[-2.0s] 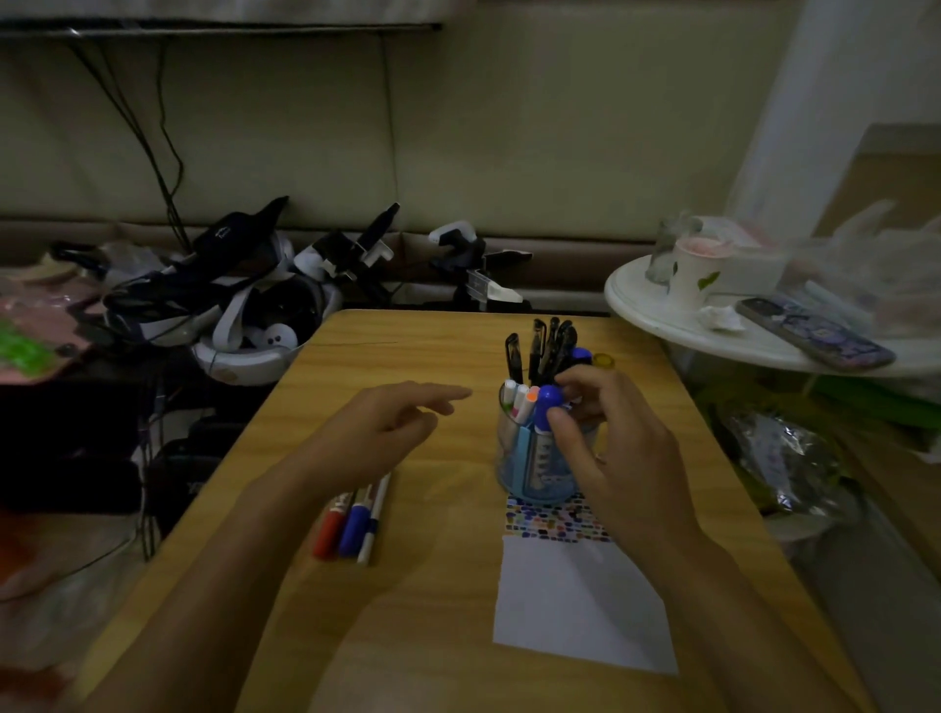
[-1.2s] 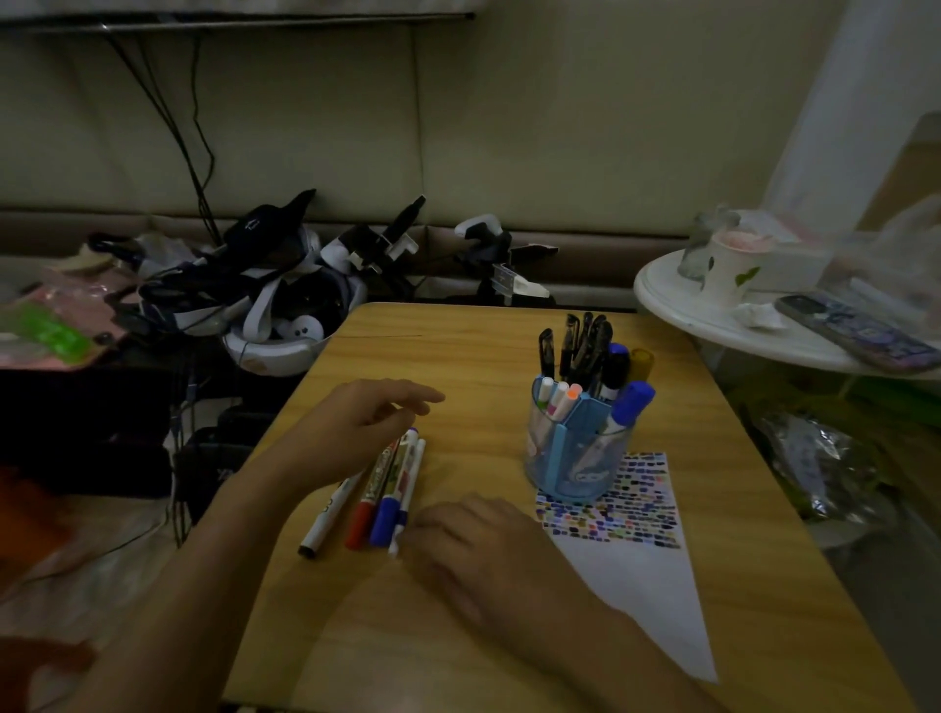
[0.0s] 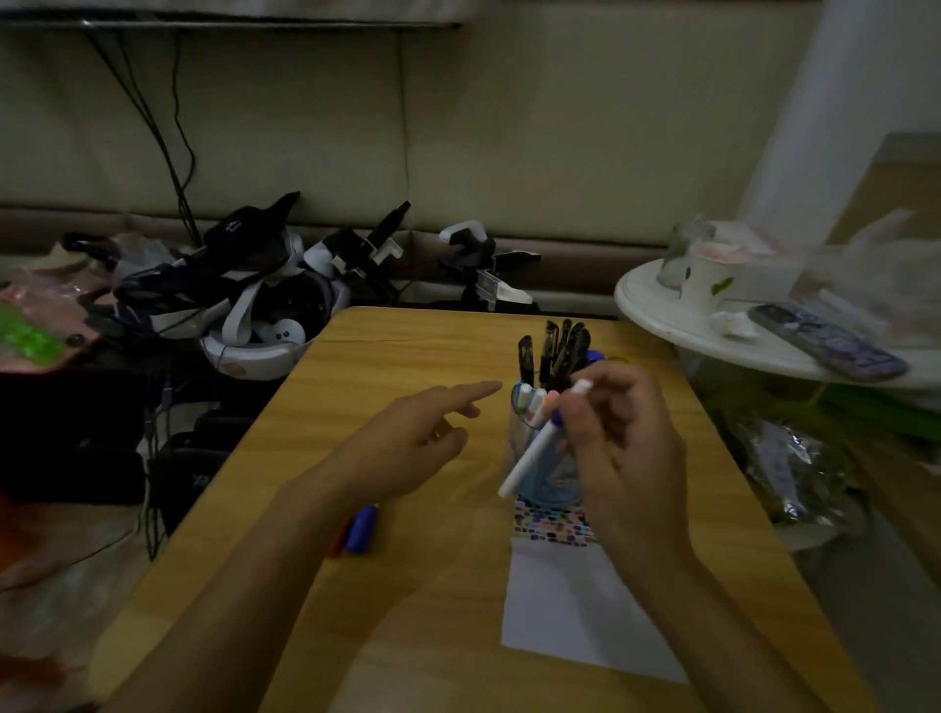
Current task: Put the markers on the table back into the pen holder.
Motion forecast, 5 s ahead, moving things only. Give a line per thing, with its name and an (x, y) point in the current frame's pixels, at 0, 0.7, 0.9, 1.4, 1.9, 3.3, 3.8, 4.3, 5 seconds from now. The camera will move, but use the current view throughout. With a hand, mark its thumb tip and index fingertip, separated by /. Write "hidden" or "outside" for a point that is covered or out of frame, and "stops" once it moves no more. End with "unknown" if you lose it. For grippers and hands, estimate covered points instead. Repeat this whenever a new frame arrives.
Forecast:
thin white marker with blue band: (543, 440) (628, 399) (628, 390) (581, 421) hidden hidden hidden hidden hidden
blue-capped whiteboard marker: (365, 517) (365, 517) (365, 517) (365, 517) (365, 517) (529, 455) (697, 375) (625, 398) (586, 423)
blue translucent pen holder: (548, 457) (565, 454) (570, 455) (562, 457) (562, 457) (562, 457) (572, 453) (570, 454) (550, 456)
left hand: (465, 428)/(499, 373) (479, 422)/(524, 396) (476, 416)/(513, 389) (483, 427)/(526, 398) (451, 413)/(493, 384) (453, 428)/(495, 404) (490, 433)/(533, 415) (477, 428)/(521, 398) (360, 433)/(403, 418)
right hand: (566, 388)/(568, 381) (688, 354)/(680, 345) (688, 352)/(686, 341) (611, 371)/(601, 360) (603, 391)/(586, 366) (548, 398)/(540, 377) (766, 334)/(765, 309) (656, 353)/(649, 329) (609, 385)/(591, 372)

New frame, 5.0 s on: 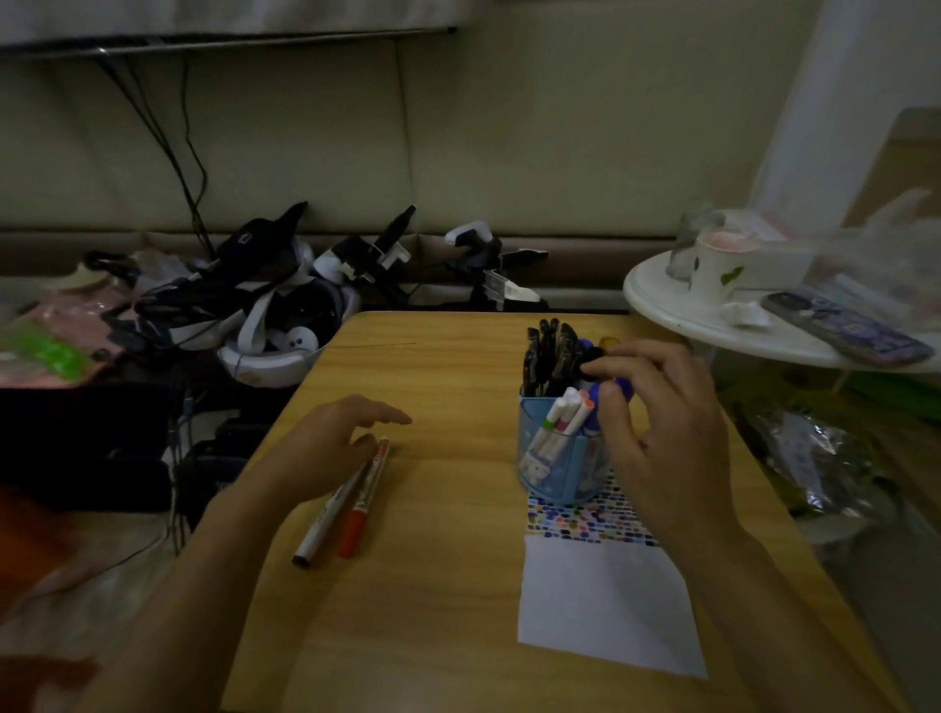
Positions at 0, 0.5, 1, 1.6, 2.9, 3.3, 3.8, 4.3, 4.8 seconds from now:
red-capped marker: (365, 497) (352, 500) (415, 493) (489, 429) (687, 375) (655, 371) (631, 386) (593, 414) (616, 406)
left hand: (371, 437)/(413, 420) (361, 476)/(410, 461) (400, 479)/(416, 467) (459, 438)/(464, 416) (567, 444)/(557, 388) (579, 444)/(559, 388) (578, 415)/(549, 380) (563, 451)/(547, 375) (386, 430)/(420, 409)
right hand: (614, 380)/(595, 368) (590, 388)/(569, 378) (584, 397)/(564, 387) (511, 445)/(515, 410) (701, 340)/(694, 341) (665, 341)/(661, 344) (635, 355)/(635, 358) (591, 407)/(594, 386) (616, 404)/(608, 383)

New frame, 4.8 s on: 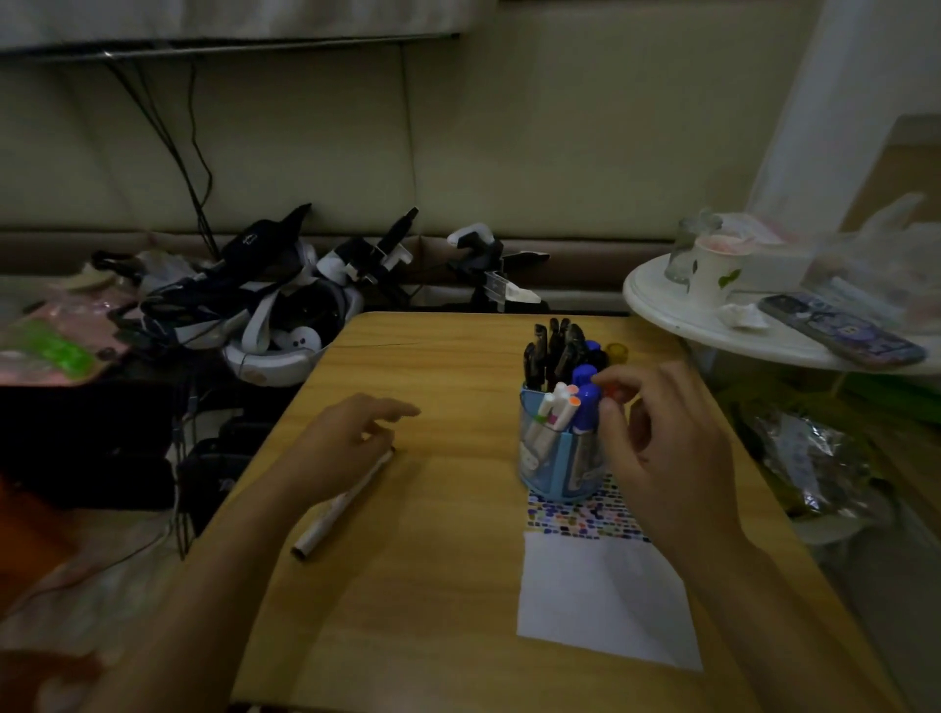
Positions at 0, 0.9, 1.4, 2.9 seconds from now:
white marker with black ends: (344, 501) (451, 465) (493, 460) (647, 371)
left hand: (389, 428)/(422, 407) (459, 476)/(476, 447) (471, 467)/(480, 466) (540, 424)/(530, 370)
right hand: (613, 402)/(606, 382) (473, 513)/(463, 470) (532, 474)/(532, 455) (650, 351)/(691, 321)

